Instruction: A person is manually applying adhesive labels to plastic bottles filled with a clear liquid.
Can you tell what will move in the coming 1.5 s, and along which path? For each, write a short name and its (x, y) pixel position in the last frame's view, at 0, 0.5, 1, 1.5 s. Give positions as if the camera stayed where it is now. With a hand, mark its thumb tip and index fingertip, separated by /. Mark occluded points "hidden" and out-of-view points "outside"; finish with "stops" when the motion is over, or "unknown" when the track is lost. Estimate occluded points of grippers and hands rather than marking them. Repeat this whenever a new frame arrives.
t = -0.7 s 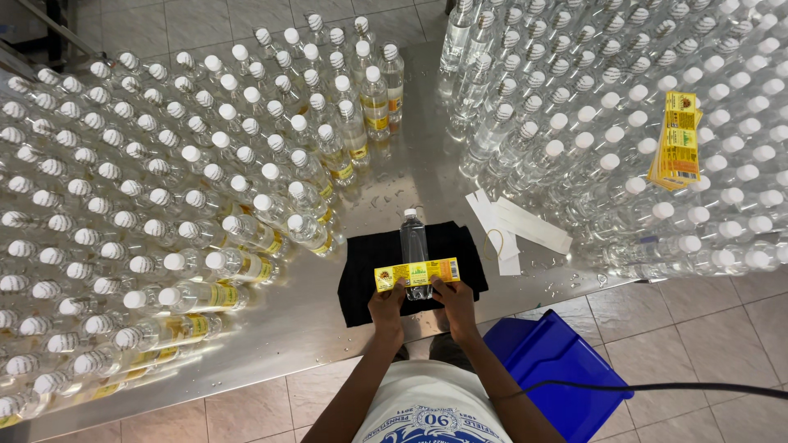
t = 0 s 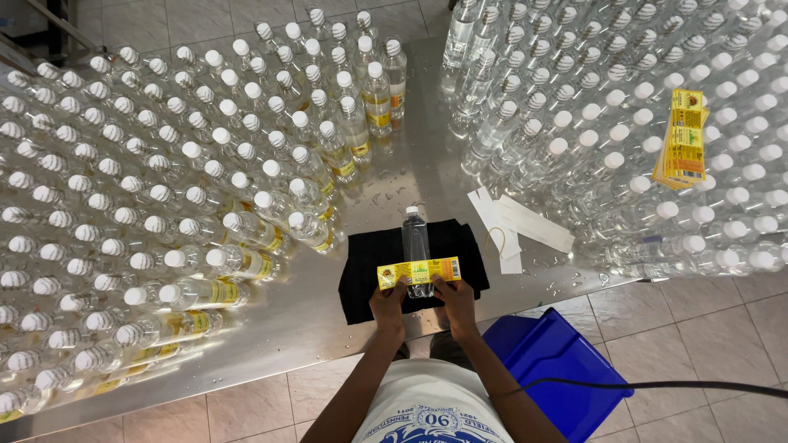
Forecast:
clear plastic bottle with white cap: (416, 252) (416, 251) (374, 246) (330, 297)
yellow adhesive label: (419, 272) (425, 270) (408, 263) (363, 295)
left hand: (409, 275)/(401, 278) (411, 279)/(392, 275) (405, 285)/(394, 267) (377, 311)/(360, 284)
right hand: (432, 276)/(440, 279) (418, 287)/(438, 274) (404, 300)/(429, 252) (369, 317)/(364, 288)

